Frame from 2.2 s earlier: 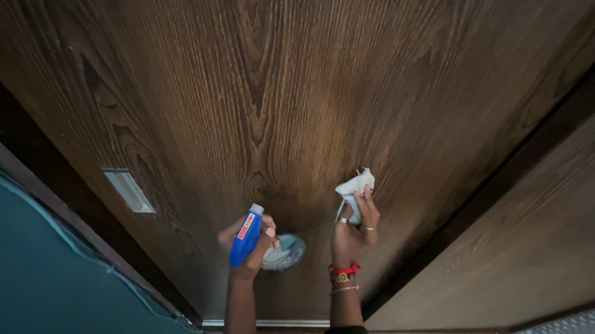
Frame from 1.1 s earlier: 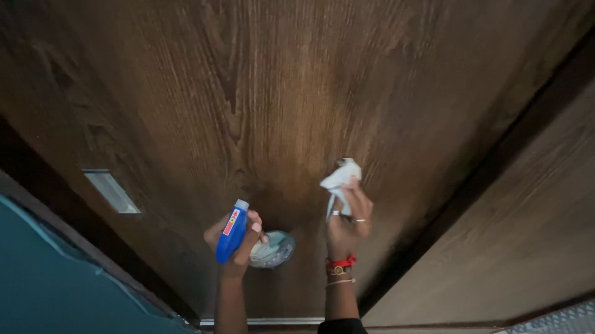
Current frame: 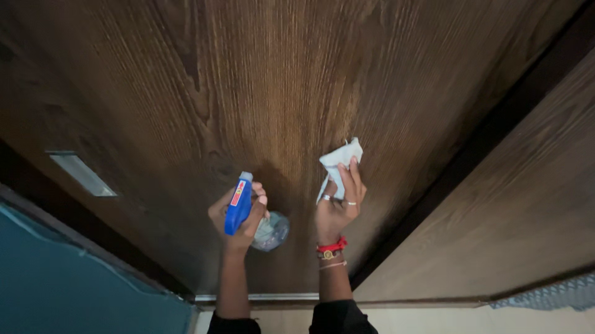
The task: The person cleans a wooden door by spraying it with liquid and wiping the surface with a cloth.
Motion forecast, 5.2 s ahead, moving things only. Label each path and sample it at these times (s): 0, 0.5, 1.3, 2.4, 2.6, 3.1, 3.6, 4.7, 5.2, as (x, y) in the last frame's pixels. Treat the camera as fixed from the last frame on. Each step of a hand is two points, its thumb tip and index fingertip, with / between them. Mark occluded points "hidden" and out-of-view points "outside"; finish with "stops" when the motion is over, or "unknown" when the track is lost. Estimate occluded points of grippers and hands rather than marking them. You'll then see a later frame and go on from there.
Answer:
clear spray bottle with blue trigger head: (240, 206) (309, 239) (253, 212) (244, 203) (243, 199) (239, 208) (213, 221) (172, 222) (192, 221)
white cleaning cloth: (340, 161) (334, 117) (369, 136) (380, 156) (353, 155) (319, 161) (286, 162) (263, 127) (276, 131)
left hand: (262, 198)/(257, 184) (344, 267)/(313, 227) (278, 209)/(269, 198) (262, 198)/(262, 190) (261, 195)/(261, 185) (260, 200)/(258, 196) (236, 212)/(233, 201) (193, 211)/(192, 204) (212, 212)/(214, 203)
right hand: (335, 181)/(341, 164) (332, 145)/(334, 124) (356, 150)/(372, 136) (361, 174)/(387, 160) (339, 175)/(357, 159) (321, 182)/(319, 168) (286, 183)/(284, 170) (263, 150)/(268, 140) (280, 161)/(277, 149)

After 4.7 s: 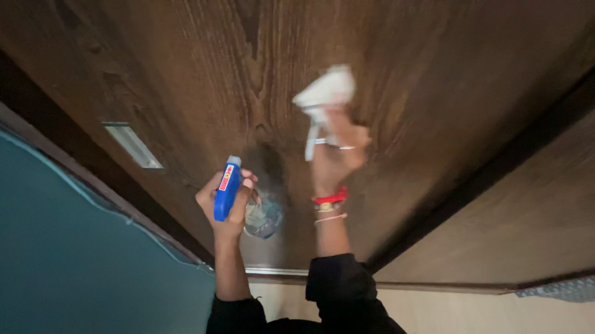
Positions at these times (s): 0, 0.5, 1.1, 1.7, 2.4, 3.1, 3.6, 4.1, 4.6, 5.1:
clear spray bottle with blue trigger head: (229, 191) (248, 191) (279, 192) (281, 185) (253, 180) (260, 176) (260, 178) (240, 178) (213, 167) (194, 161)
white cleaning cloth: (324, 96) (337, 102) (425, 128) (456, 131) (399, 112) (351, 115) (347, 119) (335, 118) (263, 103) (361, 95)
left hand: (248, 182)/(248, 174) (267, 184)/(269, 175) (299, 186)/(299, 177) (299, 177)/(299, 168) (271, 174)/(272, 164) (278, 173)/(278, 162) (280, 176)/(279, 164) (263, 175)/(263, 165) (234, 164)/(238, 155) (209, 161)/(221, 151)
right hand: (321, 122)/(330, 110) (337, 135)/(337, 121) (399, 140)/(422, 130) (439, 134)/(491, 119) (379, 119)/(420, 97) (342, 126)/(360, 104) (335, 125)/(360, 102) (327, 131)/(357, 107) (273, 129)/(270, 100) (344, 111)/(367, 94)

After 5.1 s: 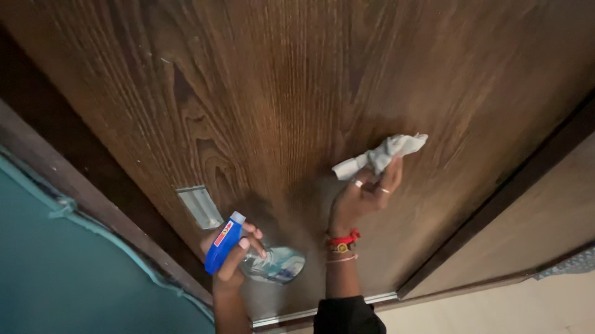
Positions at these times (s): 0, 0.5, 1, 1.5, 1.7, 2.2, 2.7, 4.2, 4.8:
clear spray bottle with blue trigger head: (226, 245) (253, 243) (291, 240) (338, 243) (348, 245) (359, 256) (364, 254) (285, 242) (286, 243)
white cleaning cloth: (383, 154) (332, 167) (413, 185) (473, 179) (483, 168) (438, 167) (468, 176) (375, 183) (398, 178)
left hand: (243, 242)/(250, 228) (273, 242)/(278, 226) (311, 241)/(315, 225) (361, 240)/(360, 226) (370, 239)/(367, 226) (378, 247)/(376, 235) (385, 244)/(381, 231) (300, 230)/(298, 217) (305, 232)/(302, 220)
right hand: (368, 169)/(390, 153) (323, 194)/(335, 168) (400, 191)/(420, 182) (459, 187)/(483, 176) (469, 180)/(498, 162) (433, 189)/(445, 164) (452, 183)/(481, 167) (368, 200)/(382, 187) (390, 180)/(398, 190)

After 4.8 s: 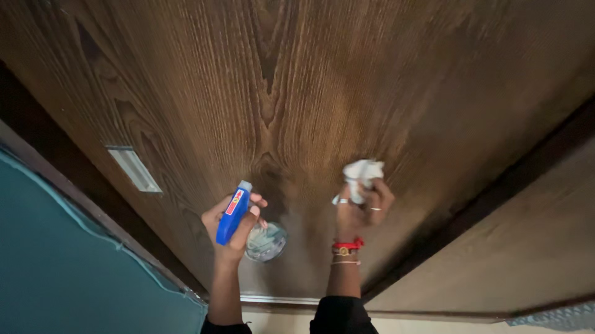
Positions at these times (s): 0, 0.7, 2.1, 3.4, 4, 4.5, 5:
clear spray bottle with blue trigger head: (234, 215) (235, 238) (257, 232) (226, 238) (253, 237) (244, 244) (198, 260)
white cleaning cloth: (360, 175) (360, 187) (358, 178) (353, 161) (371, 170) (368, 168) (275, 177)
left hand: (255, 209)/(255, 197) (255, 231)/(257, 220) (277, 223)/(277, 212) (247, 232)/(249, 221) (277, 233)/(278, 218) (267, 238)/(266, 225) (219, 251)/(221, 239)
right hand: (353, 176)/(357, 187) (347, 191)/(362, 184) (337, 192)/(357, 181) (323, 182)/(341, 164) (356, 185)/(373, 167) (355, 182)/(371, 166) (273, 197)/(273, 179)

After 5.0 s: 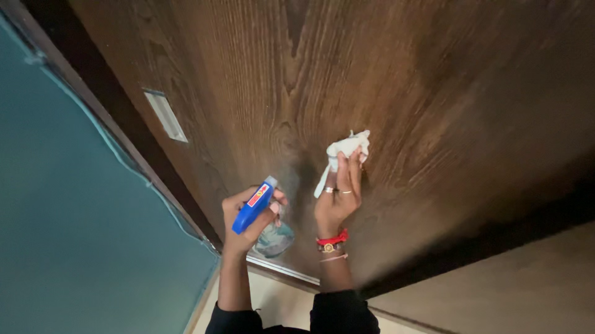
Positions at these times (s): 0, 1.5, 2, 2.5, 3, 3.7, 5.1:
clear spray bottle with blue trigger head: (256, 207) (100, 185) (124, 175) (173, 167) (214, 176) (269, 194) (254, 195)
white cleaning cloth: (344, 151) (119, 77) (227, 102) (257, 120) (307, 126) (412, 140) (337, 148)
left hand: (276, 205)/(280, 195) (126, 182)/(132, 171) (149, 173)/(155, 161) (194, 168)/(201, 157) (234, 177)/(235, 174) (293, 191)/(291, 186) (277, 195)/(277, 189)
right hand: (336, 170)/(342, 153) (126, 115)/(98, 84) (228, 127)/(223, 108) (256, 144)/(249, 128) (305, 146)/(304, 135) (402, 156)/(410, 142) (334, 164)/(332, 154)

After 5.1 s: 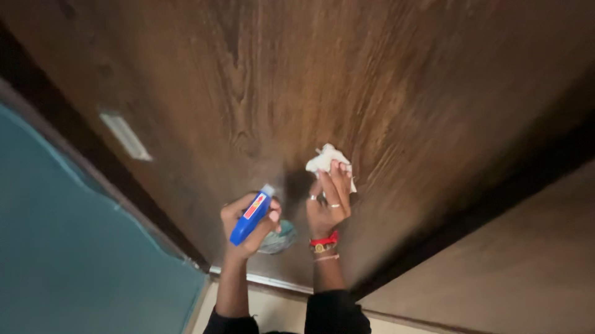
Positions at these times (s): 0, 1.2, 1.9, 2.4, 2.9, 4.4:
clear spray bottle with blue trigger head: (252, 217) (270, 226) (288, 227) (288, 227) (271, 219) (210, 207)
white cleaning cloth: (329, 161) (411, 172) (433, 199) (430, 151) (436, 167) (352, 160)
left hand: (275, 215)/(274, 208) (294, 224)/(294, 216) (311, 221)/(311, 212) (309, 223)/(312, 213) (292, 214)/(295, 205) (233, 208)/(236, 196)
right hand: (327, 177)/(325, 168) (391, 188)/(402, 175) (422, 206)/(437, 196) (399, 169)/(422, 151) (417, 176)/(444, 164) (326, 172)/(348, 161)

